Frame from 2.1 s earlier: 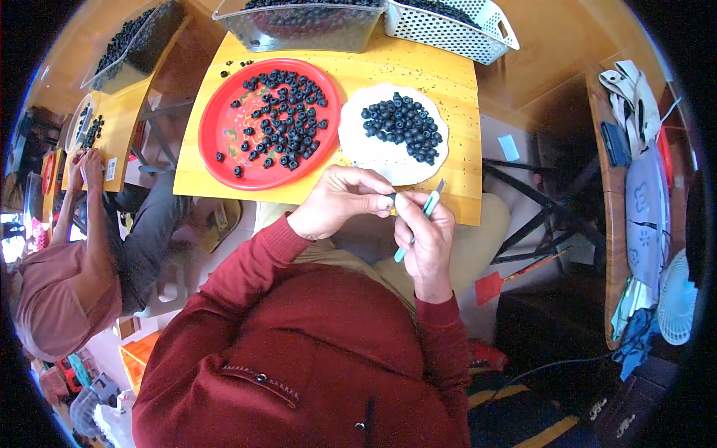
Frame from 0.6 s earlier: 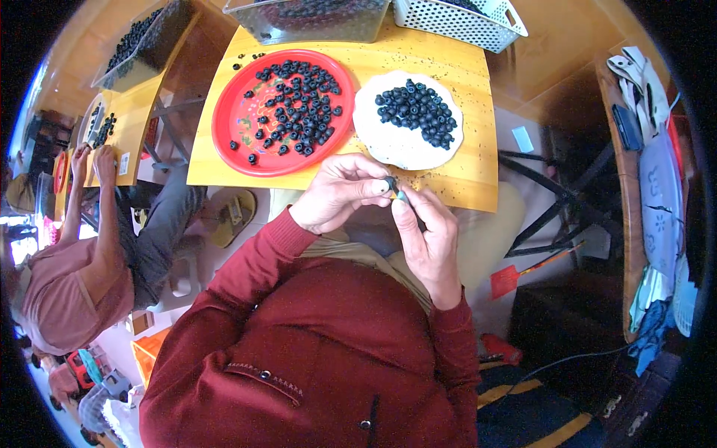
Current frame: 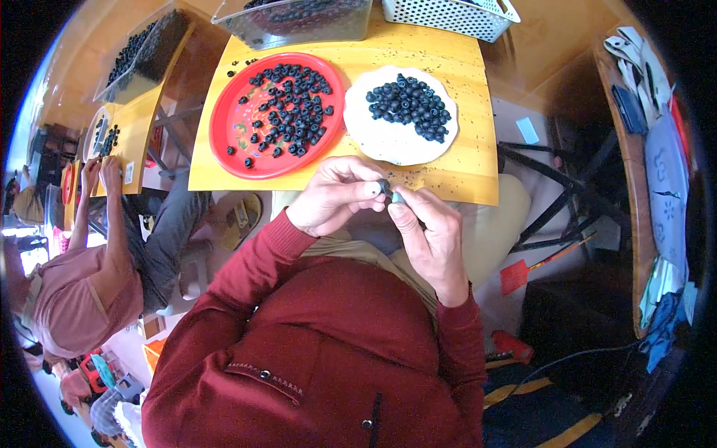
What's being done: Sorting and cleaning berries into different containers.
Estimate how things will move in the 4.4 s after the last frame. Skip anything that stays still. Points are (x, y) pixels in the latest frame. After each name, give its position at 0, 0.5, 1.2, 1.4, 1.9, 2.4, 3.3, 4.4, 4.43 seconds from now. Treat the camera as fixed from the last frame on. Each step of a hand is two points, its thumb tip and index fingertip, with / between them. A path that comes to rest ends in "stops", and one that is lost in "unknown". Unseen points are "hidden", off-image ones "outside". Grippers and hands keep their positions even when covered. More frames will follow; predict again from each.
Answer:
small teal-handled knife: (398, 199) (421, 191) (420, 200) (425, 201) (445, 209) (447, 212) (438, 193) (422, 190) (427, 187)
dark berry: (383, 186) (376, 186) (302, 127) (298, 123) hidden hidden hidden hidden hidden
dark berry: hidden hidden hidden hidden hidden (422, 139) (403, 152) (410, 181) (409, 186)
left hand: (370, 188)/(377, 179) (362, 188)/(368, 178) (296, 135)/(296, 127) (293, 129)/(294, 121) (414, 144)/(422, 132) (414, 145)/(422, 137) (399, 160)/(401, 149) (407, 189)/(387, 172) (407, 194)/(385, 174)
right hand: (395, 203)/(394, 188) (419, 194)/(419, 182) (416, 205)/(415, 191) (421, 205)/(418, 193) (443, 213)/(440, 202) (446, 214)/(440, 203) (436, 198)/(430, 188) (426, 192)/(422, 180) (431, 190)/(426, 180)

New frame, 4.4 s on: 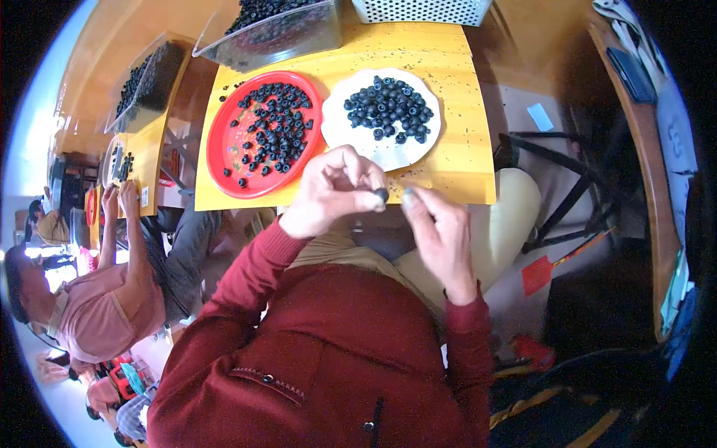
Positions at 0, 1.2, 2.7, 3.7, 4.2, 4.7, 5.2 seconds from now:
small teal-handled knife: (409, 193) (418, 198) (440, 203) (417, 199) (414, 201) (392, 195) (370, 192)
dark berry: (381, 195) (314, 163) hidden hidden hidden hidden hidden
dark berry: hidden hidden (384, 147) (382, 184) (378, 184) (363, 178) (364, 182)
left hand: (380, 204)/(355, 186) (313, 172)/(304, 167) (383, 157)/(385, 146) (378, 190)/(383, 179) (366, 187)/(374, 181) (350, 183)/(360, 174) (350, 184)/(358, 178)
right hand: (411, 196)/(410, 184) (406, 199)/(401, 204) (426, 203)/(420, 203) (390, 186)/(386, 182) (382, 190)/(381, 182) (371, 192)/(373, 177) (365, 195)/(368, 180)

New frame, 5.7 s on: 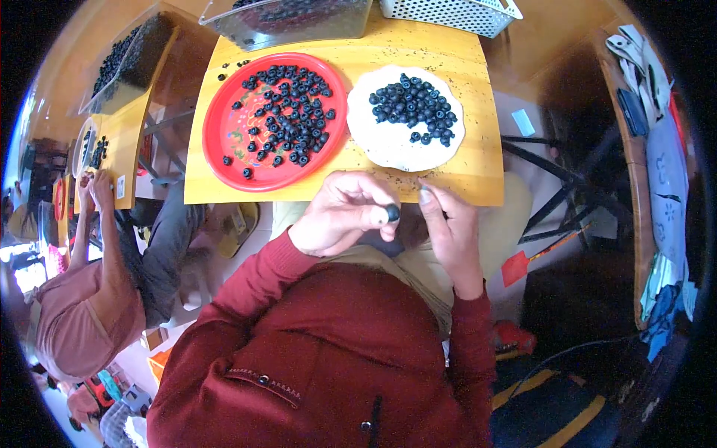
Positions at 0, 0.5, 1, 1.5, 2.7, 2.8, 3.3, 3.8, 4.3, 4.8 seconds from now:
small teal-handled knife: (426, 193) (411, 206) (420, 213) (442, 200) (440, 207) (440, 207) (450, 219) (452, 214) (454, 200) (455, 202)
dark berry: (392, 213) (394, 195) (401, 200) (409, 226) (307, 129) (307, 129) hidden hidden hidden hidden
dark berry: (414, 137) (414, 137) (414, 137) (414, 137) (414, 137) (414, 137) (414, 137) (415, 143) (429, 184) (432, 181)
left hand: (378, 207)/(384, 199) (381, 196)/(389, 188) (389, 201)/(396, 192) (399, 226)/(406, 216) (306, 137)/(303, 126) (308, 135)/(305, 124) (407, 145)/(404, 136) (408, 150)/(409, 140) (427, 193)/(426, 180) (417, 183)/(424, 177)
right hand: (418, 194)/(417, 182) (408, 211)/(407, 195) (416, 217)/(412, 198) (438, 204)/(434, 192) (429, 208)/(425, 201) (429, 209)/(425, 202) (441, 220)/(438, 212) (443, 214)/(438, 206) (437, 183)/(424, 183) (437, 187)/(426, 175)

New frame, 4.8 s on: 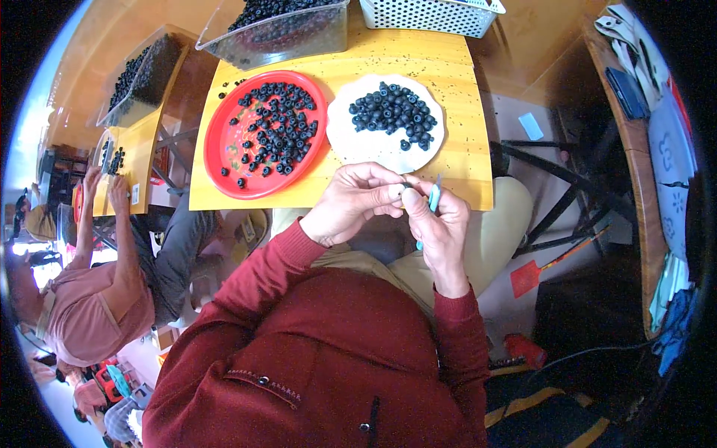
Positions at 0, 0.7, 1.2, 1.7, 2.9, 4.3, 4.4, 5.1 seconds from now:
small teal-handled knife: (431, 206) (415, 198) (415, 207) (427, 199) (420, 217) (430, 233) (431, 231) (415, 194)
dark berry: (407, 186) (402, 187) (400, 196) (384, 194) hidden hidden hidden hidden
dark berry: (406, 146) (406, 146) (406, 146) (406, 146) (406, 146) (399, 152) (399, 155) (387, 179)
left hand: (391, 188)/(400, 182) (386, 184)/(396, 178) (384, 194)/(394, 187) (367, 191)/(382, 184) (295, 148)/(294, 139) (400, 164)/(398, 153) (398, 165)/(396, 154) (376, 183)/(382, 172)
right hand: (411, 191)/(403, 180) (412, 202)/(410, 188) (413, 212)/(412, 195) (425, 200)/(422, 186) (408, 218)/(402, 214) (417, 232)/(415, 224) (418, 229)/(415, 223) (399, 194)/(396, 190)

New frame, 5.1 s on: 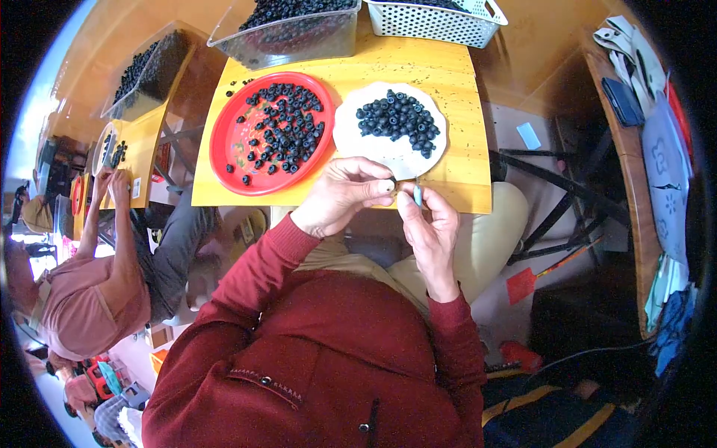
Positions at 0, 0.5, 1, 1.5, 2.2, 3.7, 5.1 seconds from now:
small teal-handled knife: (418, 196) (394, 199) (395, 204) (401, 208) (425, 209) (444, 206) (451, 228)
dark berry: (392, 180) (382, 187) (382, 189) (389, 196) (396, 207) (312, 152) hidden
left hand: (381, 184)/(387, 174) (373, 188)/(377, 179) (372, 189)/(378, 183) (379, 196)/(381, 190) (380, 206)/(385, 198) (303, 156)/(300, 148) (403, 155)/(398, 150)
right hand: (402, 196)/(399, 192) (387, 205)/(386, 189) (385, 207)/(389, 190) (396, 212)/(395, 191) (418, 215)/(419, 199) (426, 201)/(420, 202) (438, 216)/(433, 213)

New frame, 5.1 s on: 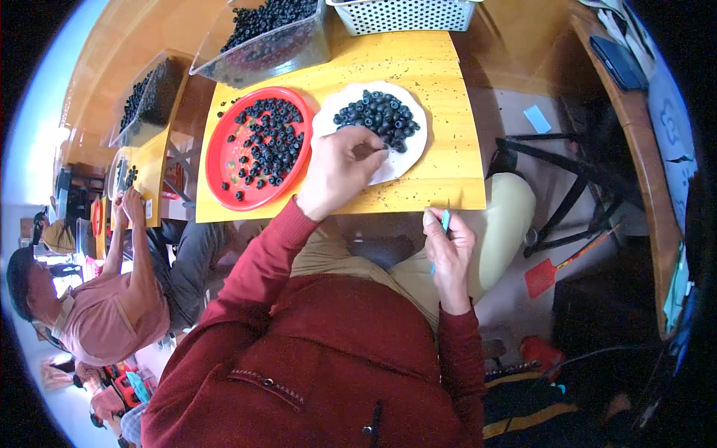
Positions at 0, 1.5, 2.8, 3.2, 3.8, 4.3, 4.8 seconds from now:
small teal-handled knife: (444, 227) (397, 203) (363, 197) (366, 200) (413, 189) (407, 198) (422, 206)
dark berry: (385, 148) (369, 183) (353, 183) (358, 187) (344, 200) (323, 173) hidden
left hand: (384, 156)/(379, 150) (359, 189)/(369, 178) (340, 182)/(350, 176) (344, 187)/(354, 181) (332, 201)/(342, 201) (316, 179)/(317, 170) (319, 166)/(318, 156)
right hand: (428, 216)/(424, 212) (373, 187)/(372, 179) (356, 201)/(362, 181) (361, 205)/(363, 184) (407, 194)/(410, 179) (402, 204)/(404, 188) (417, 214)/(419, 200)

